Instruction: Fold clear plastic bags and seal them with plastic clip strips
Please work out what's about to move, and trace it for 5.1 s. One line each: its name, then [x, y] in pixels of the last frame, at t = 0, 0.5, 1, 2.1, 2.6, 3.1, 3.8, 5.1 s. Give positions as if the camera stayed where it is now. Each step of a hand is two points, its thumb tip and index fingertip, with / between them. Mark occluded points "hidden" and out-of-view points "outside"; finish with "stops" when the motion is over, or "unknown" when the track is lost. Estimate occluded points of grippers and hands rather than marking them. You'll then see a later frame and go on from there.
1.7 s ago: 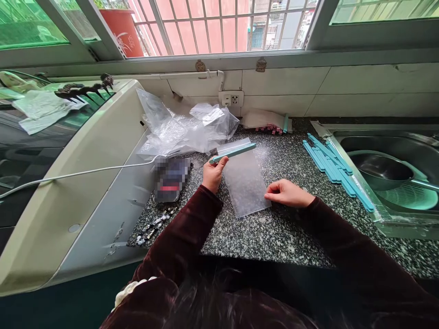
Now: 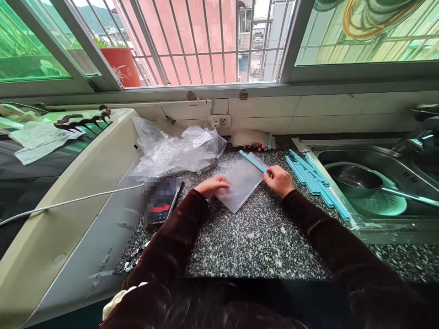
folded clear plastic bag: [241, 182] [250, 143] [251, 137] [257, 139] stops
teal plastic clip strip: [256, 164] [271, 141] [268, 140] [272, 142] stops
clear plastic zip bag: hidden hidden hidden hidden [164, 155] [164, 153] [169, 154] [249, 185]
left hand: [234, 186]/[229, 183] [242, 148]/[230, 143] [239, 148]/[234, 138] [192, 142]/[195, 145] unknown
right hand: [265, 174]/[266, 175] [272, 150]/[273, 152] [266, 145]/[270, 148] [217, 131]/[217, 134] [166, 155]/[168, 157] [169, 156]/[171, 157] [208, 159]/[204, 155] [288, 183]/[288, 186]

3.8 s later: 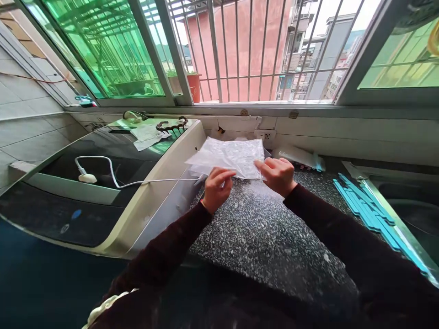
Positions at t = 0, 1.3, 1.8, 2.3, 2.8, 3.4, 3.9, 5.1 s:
clear plastic zip bag: [230, 158] [301, 198] [323, 245] [294, 247] [292, 254] [292, 261] [292, 263] [285, 255]
left hand: [229, 176]/[237, 174] [280, 176]/[275, 179] [286, 184]/[280, 187] [282, 197]/[277, 200] [282, 202]/[277, 205] [285, 208]/[281, 209] [292, 214]/[283, 213] [278, 209]/[277, 210]
right hand: [258, 167]/[253, 164] [345, 206]/[343, 208] [378, 202]/[380, 210] [295, 205]/[291, 202] [294, 209]/[296, 214] [292, 213]/[294, 217] [291, 214]/[293, 219] [297, 215]/[298, 217]

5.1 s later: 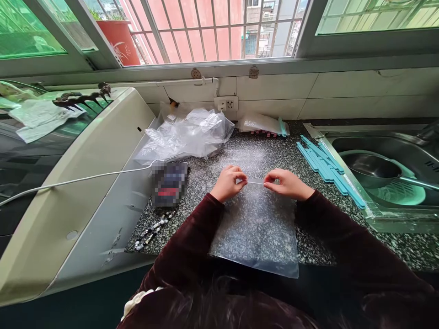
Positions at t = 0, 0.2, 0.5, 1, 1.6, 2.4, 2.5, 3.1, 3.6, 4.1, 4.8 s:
clear plastic zip bag: [256, 225] [255, 223] [255, 223] [256, 220] [255, 217] [255, 218] [255, 218] [255, 218] [256, 213] stops
left hand: [247, 182]/[246, 184] [245, 179]/[244, 182] [245, 181]/[245, 183] [244, 180]/[243, 184] [243, 178]/[242, 183] [243, 179]/[244, 181] [244, 179]/[244, 181] [246, 180]/[246, 182] [238, 177]/[237, 180] [240, 178]/[239, 180] [237, 175]/[235, 178]
right hand: [264, 184]/[266, 186] [268, 182]/[270, 184] [266, 182]/[268, 185] [271, 180]/[273, 182] [273, 179]/[276, 181] [274, 177]/[277, 181] [274, 177]/[277, 181] [270, 181]/[273, 183] [275, 177]/[277, 180] [273, 179]/[275, 181] [275, 181]/[276, 183]

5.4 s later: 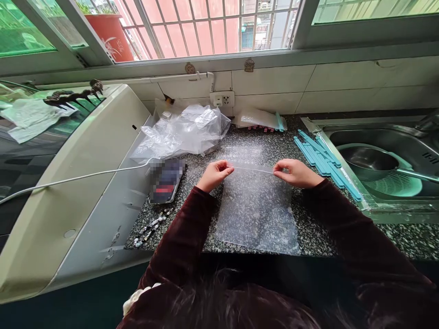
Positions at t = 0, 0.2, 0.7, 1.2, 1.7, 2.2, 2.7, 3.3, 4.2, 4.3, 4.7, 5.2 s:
clear plastic zip bag: [256, 208] [255, 212] [261, 190] [262, 190] [265, 151] [259, 155] [253, 156] [254, 161] [265, 166] [265, 171] [265, 189] [259, 206]
left hand: [237, 169]/[231, 172] [239, 171]/[233, 174] [238, 172]/[233, 175] [236, 170]/[231, 173] [239, 169]/[237, 169] [229, 161]/[224, 158] [222, 160]/[224, 156] [221, 158]/[222, 159] [251, 187]/[251, 190] [259, 197]/[257, 198] [271, 229]/[263, 205] [250, 169]/[248, 174]
right hand: [273, 173]/[274, 175] [270, 177]/[269, 178] [279, 165]/[282, 168] [279, 164]/[283, 166] [294, 145]/[297, 150] [288, 150]/[293, 146] [283, 157]/[281, 147] [287, 152]/[286, 151] [299, 151]/[296, 153] [299, 152]/[296, 154] [286, 158]/[285, 162] [276, 167]/[277, 172]

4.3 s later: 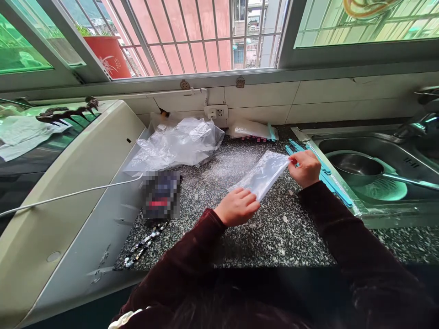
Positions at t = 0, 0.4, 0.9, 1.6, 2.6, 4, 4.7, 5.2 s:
clear plastic zip bag: [260, 180] [260, 199] [255, 217] [245, 211] [245, 203] [233, 191] [240, 209] [241, 209]
teal plastic clip strip: hidden hidden hidden hidden hidden [305, 156] [306, 154] [299, 141]
left hand: [255, 207]/[252, 208] [268, 241]/[259, 215] [244, 180]/[243, 184] [240, 178]/[235, 184] [241, 179]/[238, 182] [222, 167]/[223, 168] [235, 180]/[236, 177] [237, 178]/[236, 181]
right hand: [291, 161]/[289, 163] [279, 167]/[278, 172] [270, 177]/[271, 181] [259, 176]/[264, 182] [256, 179]/[259, 182] [258, 190]/[265, 196] [302, 149]/[305, 151] [298, 144]/[302, 145]

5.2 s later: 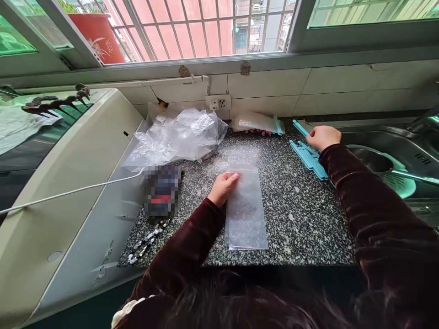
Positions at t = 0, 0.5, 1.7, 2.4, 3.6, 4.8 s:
clear plastic zip bag: [246, 207] [245, 206] [244, 211] [245, 213] stops
teal plastic clip strip: [307, 135] [259, 169] [249, 179] stops
right hand: [305, 138]/[310, 139] [265, 171]/[265, 171] [260, 182]/[262, 174] [261, 182]/[258, 179] stops

